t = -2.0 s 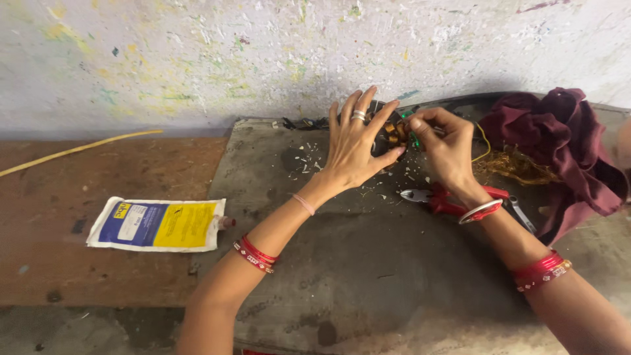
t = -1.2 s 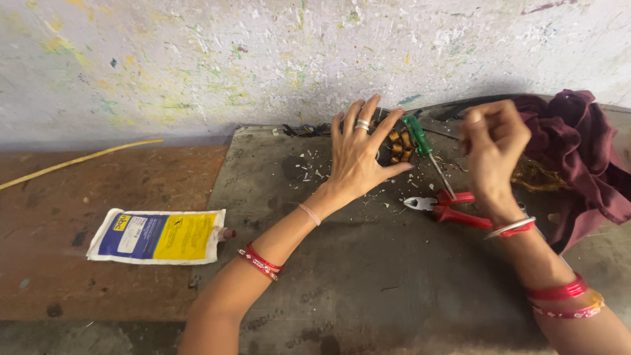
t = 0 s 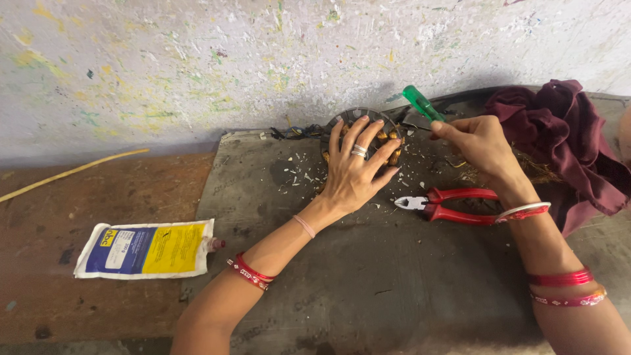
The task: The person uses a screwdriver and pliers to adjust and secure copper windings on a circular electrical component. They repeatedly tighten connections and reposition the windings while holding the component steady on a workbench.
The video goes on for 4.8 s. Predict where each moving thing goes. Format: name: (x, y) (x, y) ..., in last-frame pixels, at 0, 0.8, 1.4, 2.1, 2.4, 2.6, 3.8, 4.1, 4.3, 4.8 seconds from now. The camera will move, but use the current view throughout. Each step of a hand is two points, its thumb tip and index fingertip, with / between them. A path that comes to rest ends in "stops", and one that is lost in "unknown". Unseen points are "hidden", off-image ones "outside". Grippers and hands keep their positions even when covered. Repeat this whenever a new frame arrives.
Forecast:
green-handled screwdriver: (442, 122) (471, 95) (480, 112) (480, 122) (450, 158) (442, 164) (416, 198) (411, 198) (394, 198) (420, 192)
left hand: (395, 170)/(398, 141) (395, 171)/(397, 142) (396, 171)/(392, 141) (384, 138)/(374, 104) (390, 143)/(378, 123) (391, 140)/(381, 118) stops
right hand: (437, 129)/(439, 139) (468, 105)/(462, 114) (499, 98)/(470, 111) (506, 105)/(501, 108) (447, 150)/(474, 143) (444, 163)/(462, 153) (406, 190)/(420, 193) (399, 190)/(411, 191) (383, 196)/(396, 196) (408, 178)/(421, 185)

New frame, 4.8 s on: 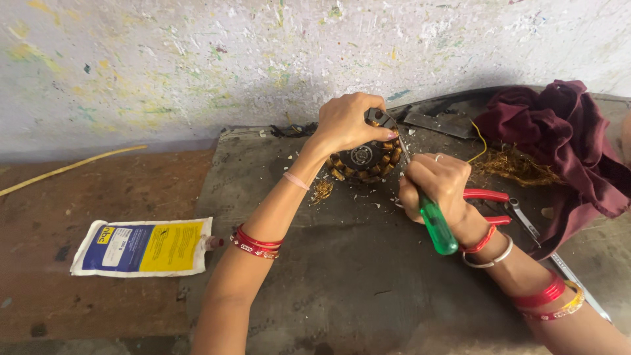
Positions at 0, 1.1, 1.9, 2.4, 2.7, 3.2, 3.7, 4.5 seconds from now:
green-handled screwdriver: (419, 189) (398, 194) (461, 141) (469, 133) (468, 135) (457, 131) (451, 137) (447, 153)
left hand: (393, 140)/(382, 114) (394, 139)/(370, 124) stops
right hand: (406, 177)/(420, 184) (388, 192)/(400, 191) (439, 129)/(444, 129) (455, 113)/(461, 131) (447, 117)/(456, 132) (449, 112)/(442, 129) (441, 117)/(441, 133) (421, 146)/(428, 150)

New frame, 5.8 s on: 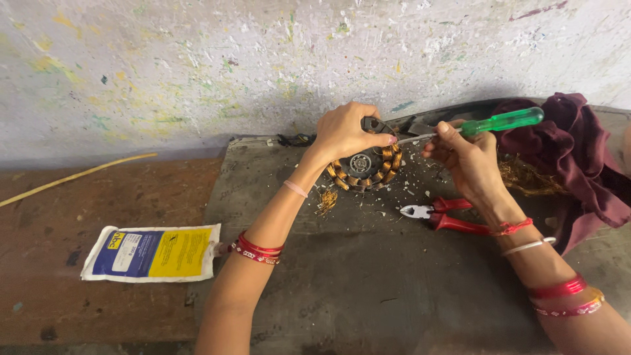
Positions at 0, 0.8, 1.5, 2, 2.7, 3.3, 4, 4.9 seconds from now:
green-handled screwdriver: (460, 130) (459, 134) (454, 135) (460, 135) (460, 130) (460, 128) (462, 127) (447, 133)
left hand: (392, 145)/(377, 129) (391, 145)/(375, 132) (394, 146)/(372, 133) (389, 143)/(375, 131) (394, 144)/(394, 117) (393, 146)/(397, 132) (394, 147)/(397, 132) (391, 158)/(395, 131)
right hand: (445, 125)/(441, 130) (441, 137)/(448, 131) (439, 136)/(439, 135) (441, 139)/(448, 136) (472, 113)/(460, 117) (465, 119)/(464, 118) (494, 102)/(469, 112) (494, 114)/(485, 108)

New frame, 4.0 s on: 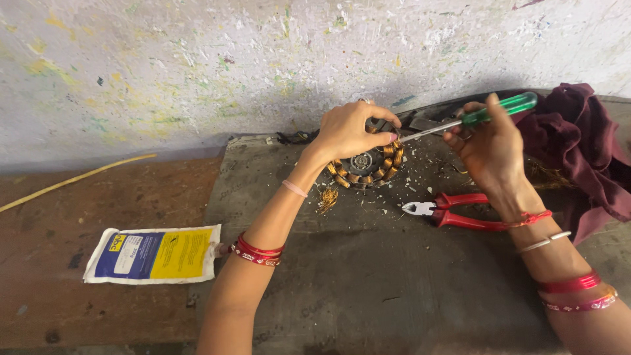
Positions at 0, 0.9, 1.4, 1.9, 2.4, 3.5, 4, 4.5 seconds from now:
green-handled screwdriver: (462, 121) (448, 127) (444, 129) (444, 129) (435, 137) (432, 149) (433, 147) (433, 153)
left hand: (393, 143)/(397, 128) (390, 154)/(394, 127) (390, 156)/(394, 127) (391, 156)/(392, 127) (381, 139)/(384, 119) (388, 155)/(391, 127) (392, 154)/(395, 127) (397, 158)/(399, 129)
right hand: (495, 94)/(469, 106) (495, 107)/(487, 101) (492, 110)/(482, 101) (453, 123)/(462, 107) (426, 140)/(434, 130) (417, 147)/(432, 149) (420, 144)/(432, 151) (419, 150)/(429, 149)

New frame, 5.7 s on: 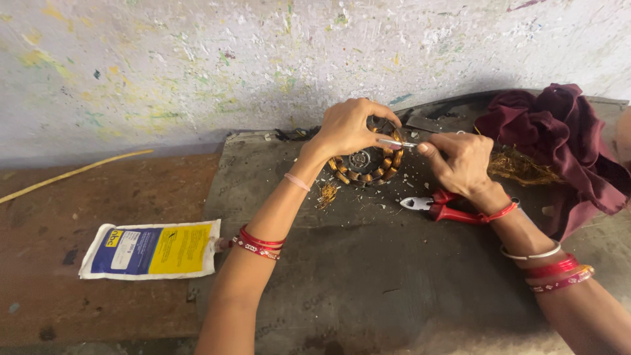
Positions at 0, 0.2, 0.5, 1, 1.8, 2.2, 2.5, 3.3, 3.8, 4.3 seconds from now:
green-handled screwdriver: (432, 148) (436, 141) (434, 149) (448, 126) (444, 165) stops
left hand: (398, 154)/(397, 126) (398, 153)/(396, 126) (399, 154)/(400, 127) (395, 153)/(395, 128) (393, 150)/(396, 126) (397, 151)/(397, 127) (398, 148)/(397, 122) (397, 144)/(390, 123) (401, 144)/(395, 122) (397, 141)/(388, 120)
right hand: (419, 144)/(428, 145) (425, 137)/(437, 147) (421, 145)/(434, 148) (444, 119)/(455, 141) (394, 159)/(409, 137) (417, 134)/(407, 140) (419, 130)/(414, 138) (419, 132)/(408, 141) (418, 126)/(410, 131) (422, 126)/(412, 131)

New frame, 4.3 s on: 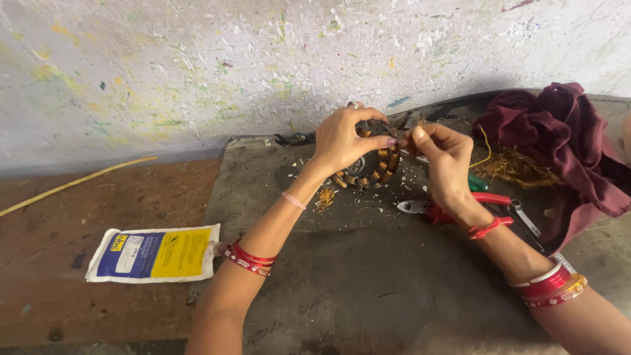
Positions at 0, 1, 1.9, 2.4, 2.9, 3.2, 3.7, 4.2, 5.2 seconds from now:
left hand: (392, 144)/(383, 124) (396, 145)/(387, 124) (406, 142)/(402, 136) (408, 148)/(403, 140) (394, 132)/(387, 125) (386, 113)/(382, 109) (397, 159)/(398, 134) (399, 159)/(399, 137) (395, 134)/(392, 130)
right hand: (417, 129)/(407, 134) (422, 128)/(424, 124) (402, 147)/(404, 142) (398, 154)/(406, 149) (409, 144)/(407, 145) (416, 139)/(411, 140) (420, 133)/(412, 142) (435, 132)/(433, 140) (391, 166)/(399, 145)

